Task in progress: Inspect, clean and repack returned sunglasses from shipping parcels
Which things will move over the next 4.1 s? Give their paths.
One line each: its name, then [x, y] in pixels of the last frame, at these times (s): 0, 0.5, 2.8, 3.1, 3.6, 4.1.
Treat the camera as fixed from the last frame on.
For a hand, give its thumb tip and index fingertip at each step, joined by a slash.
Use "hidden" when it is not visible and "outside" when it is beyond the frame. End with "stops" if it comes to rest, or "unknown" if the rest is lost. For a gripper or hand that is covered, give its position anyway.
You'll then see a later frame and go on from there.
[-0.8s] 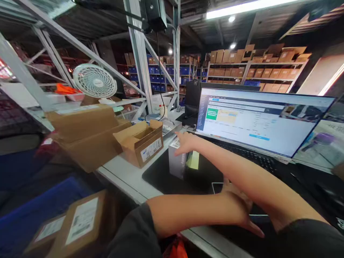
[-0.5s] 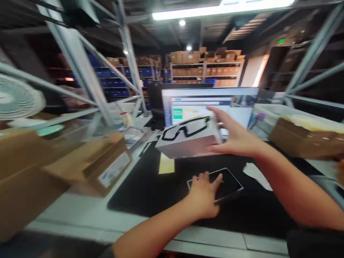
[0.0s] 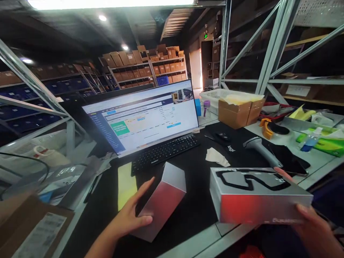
silver sunglasses box sleeve: [258, 195] [218, 189] [151, 192] [151, 192] [156, 191] [165, 191]
silver inner box tray with black interior: [160, 201] [159, 210] hidden hidden hidden hidden
grey barcode scanner: [262, 150] [262, 150] hidden [222, 181] [260, 146] hidden
left hand: [151, 218]/[153, 181] [151, 237]/[160, 199] [120, 198]/[128, 188] [122, 198]/[129, 189] [130, 197]/[136, 190] [142, 207]/[135, 188]
right hand: [279, 194]/[268, 166] [246, 198]/[236, 163] unknown

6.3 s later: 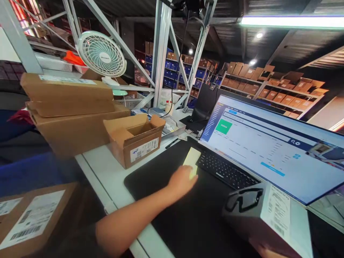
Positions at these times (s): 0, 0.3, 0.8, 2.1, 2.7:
silver sunglasses box sleeve: [266, 215] [270, 211] [280, 209] [280, 209] [276, 207]
left hand: [199, 180]/[195, 174] [188, 173]/[183, 160] [188, 168]/[187, 161] [188, 168]/[185, 158] [189, 169]/[187, 161]
right hand: [252, 238]/[251, 213] [257, 229]/[258, 218] unknown

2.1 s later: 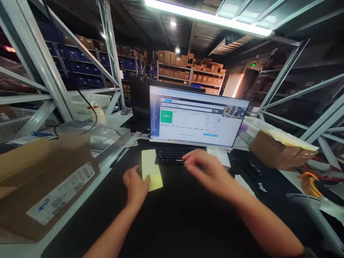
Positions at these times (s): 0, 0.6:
right hand: [188, 167]/[186, 168] [223, 152]/[222, 156]

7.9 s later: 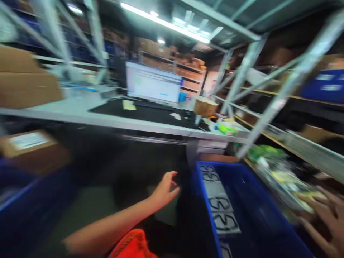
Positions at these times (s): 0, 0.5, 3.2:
flat taped cardboard parcel: [19, 61] [19, 61] [87, 64]
left hand: [174, 190]/[174, 176] [116, 162]/[115, 154] [90, 81]/[71, 57]

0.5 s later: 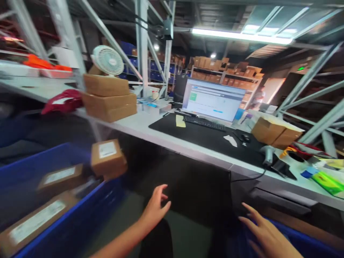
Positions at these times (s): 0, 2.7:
flat taped cardboard parcel: [106, 85] [166, 83]
left hand: [169, 202]/[168, 187] [160, 101]/[152, 81]

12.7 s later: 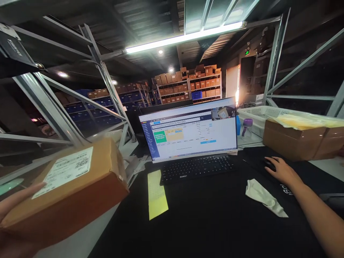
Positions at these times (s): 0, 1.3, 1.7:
flat taped cardboard parcel: hidden [174, 244] outside
slim black box cutter: [249, 164] [249, 164] [174, 207]
right hand: [267, 166]/[267, 158] [240, 172]/[236, 167] [165, 216]/[156, 217]

